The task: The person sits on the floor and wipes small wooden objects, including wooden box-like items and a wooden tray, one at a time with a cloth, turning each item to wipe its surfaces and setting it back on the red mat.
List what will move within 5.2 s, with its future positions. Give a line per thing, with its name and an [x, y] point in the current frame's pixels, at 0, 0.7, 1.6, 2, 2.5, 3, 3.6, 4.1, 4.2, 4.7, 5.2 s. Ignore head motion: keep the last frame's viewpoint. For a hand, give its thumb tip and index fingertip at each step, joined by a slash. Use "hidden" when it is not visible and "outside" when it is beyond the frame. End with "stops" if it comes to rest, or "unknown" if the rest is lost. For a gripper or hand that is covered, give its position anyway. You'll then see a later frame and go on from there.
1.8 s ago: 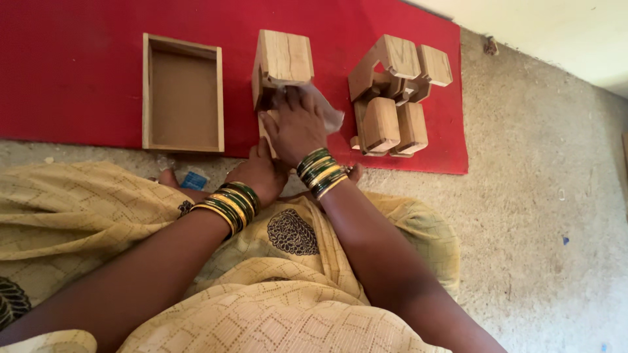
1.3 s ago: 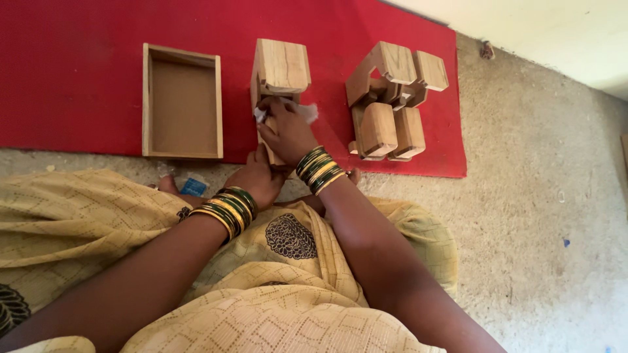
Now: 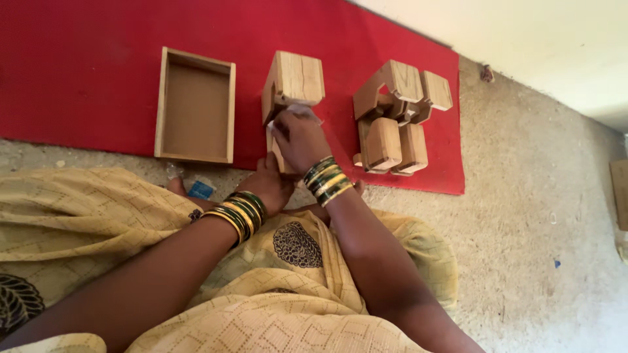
wooden dispenser-like stand: [291, 106] [289, 110] [197, 65] [189, 58] [190, 70] [185, 56] [193, 65] stops
wooden dispenser-like stand: [384, 115] [384, 115] [384, 115] [384, 115] [384, 115] [384, 115] [372, 106] [294, 107] stops
white wiping cloth: [299, 114] [295, 146] [276, 207] [276, 209] [286, 221] [321, 176] [360, 122] [279, 121] [281, 116] [383, 126] [331, 165]
rectangular wooden tray: [196, 107] [196, 107] [196, 107] [196, 107] [196, 107] [188, 97] stops
left hand: [294, 184]/[301, 169] [304, 177]/[273, 144] [191, 109]/[189, 110] [172, 90]/[166, 96] [168, 99]/[118, 107] [136, 92]/[151, 101] [233, 151]/[244, 157] [259, 150]/[248, 146] [263, 147]/[259, 140] [266, 149]/[268, 141] [265, 146]/[268, 145]
right hand: [272, 126]/[277, 120] [315, 134]/[318, 125] [281, 194]/[280, 192] [277, 195]/[279, 194] [266, 208]/[281, 201] [326, 149]/[323, 150] [352, 137]/[371, 107] [271, 125]/[292, 105] [276, 122]/[288, 106] [399, 117]/[378, 127] [336, 147]/[328, 146]

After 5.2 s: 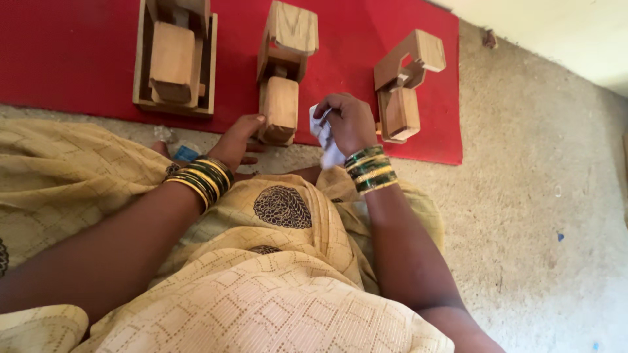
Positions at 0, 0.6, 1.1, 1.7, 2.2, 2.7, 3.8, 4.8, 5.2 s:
wooden dispenser-like stand: [284, 74] [282, 73] [282, 72] [283, 71] [272, 70] [266, 66] [266, 71] [265, 74] [255, 70]
white wiping cloth: [325, 135] [301, 144] [285, 152] [261, 150] [243, 120] [244, 139] [249, 58] [292, 73] [278, 87]
left hand: [259, 118]/[264, 119] [258, 116]/[266, 121] [256, 115]/[262, 118] [246, 137]/[237, 120] [251, 128]/[246, 114] [228, 127]/[228, 132] [258, 100]/[260, 81] [282, 100]/[275, 82] [272, 99]/[257, 97]
right hand: [330, 117]/[321, 116] [306, 117]/[309, 104] [298, 139]/[296, 138] [310, 143]/[306, 129] [287, 151]/[282, 132] [281, 150]/[279, 134] [271, 160]/[273, 147] [264, 170]/[250, 145] [250, 175]/[243, 153]

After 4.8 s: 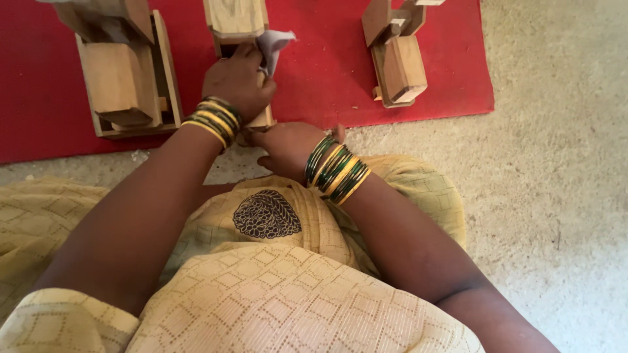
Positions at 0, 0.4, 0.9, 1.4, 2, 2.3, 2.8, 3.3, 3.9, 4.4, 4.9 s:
wooden dispenser-like stand: [242, 57] [230, 55] [231, 57] [228, 60] [228, 58] [223, 60] [228, 61] [225, 61] [226, 60] [184, 39] [167, 32]
white wiping cloth: [274, 47] [263, 66] [270, 66] [263, 73] [258, 71] [207, 102] [252, 106] [249, 84] [265, 74] [254, 101] [252, 113]
left hand: [269, 81]/[258, 62] [259, 83]/[244, 84] [259, 60]/[246, 75] [244, 46]/[226, 75] [212, 100]/[209, 85] [211, 142]/[219, 132] [227, 120]/[209, 73] [251, 140]/[212, 72] [267, 134]/[245, 69] [232, 130]/[218, 71] [205, 119]/[194, 64]
right hand: [264, 164]/[245, 140] [250, 173]/[239, 150] [249, 176]/[241, 154] [264, 137]/[257, 126] [266, 118]/[270, 113] [261, 119]/[263, 110] [271, 87]/[260, 74] [259, 107]/[256, 100] [279, 74]/[287, 67] [275, 96]/[264, 78] [267, 109]/[263, 98]

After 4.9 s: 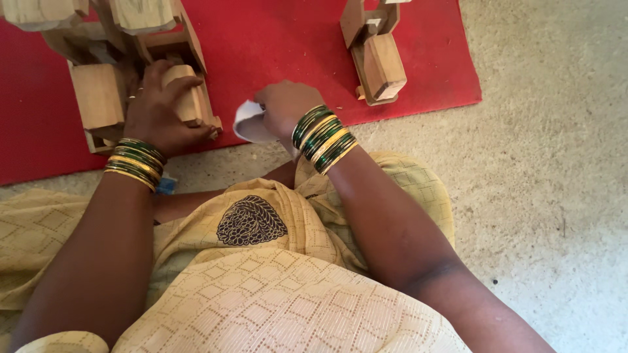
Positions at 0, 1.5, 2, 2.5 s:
wooden dispenser-like stand: [374, 35] [278, 45] [258, 57] [263, 55]
white wiping cloth: [251, 122] [278, 59] [253, 74] [346, 82]
left hand: [209, 131]/[196, 82] [201, 102]/[198, 79] [201, 103]/[198, 79] [209, 102]/[203, 80]
right hand: [265, 117]/[261, 108] [271, 72]/[279, 48] [257, 64]/[270, 59] [351, 63]/[360, 51]

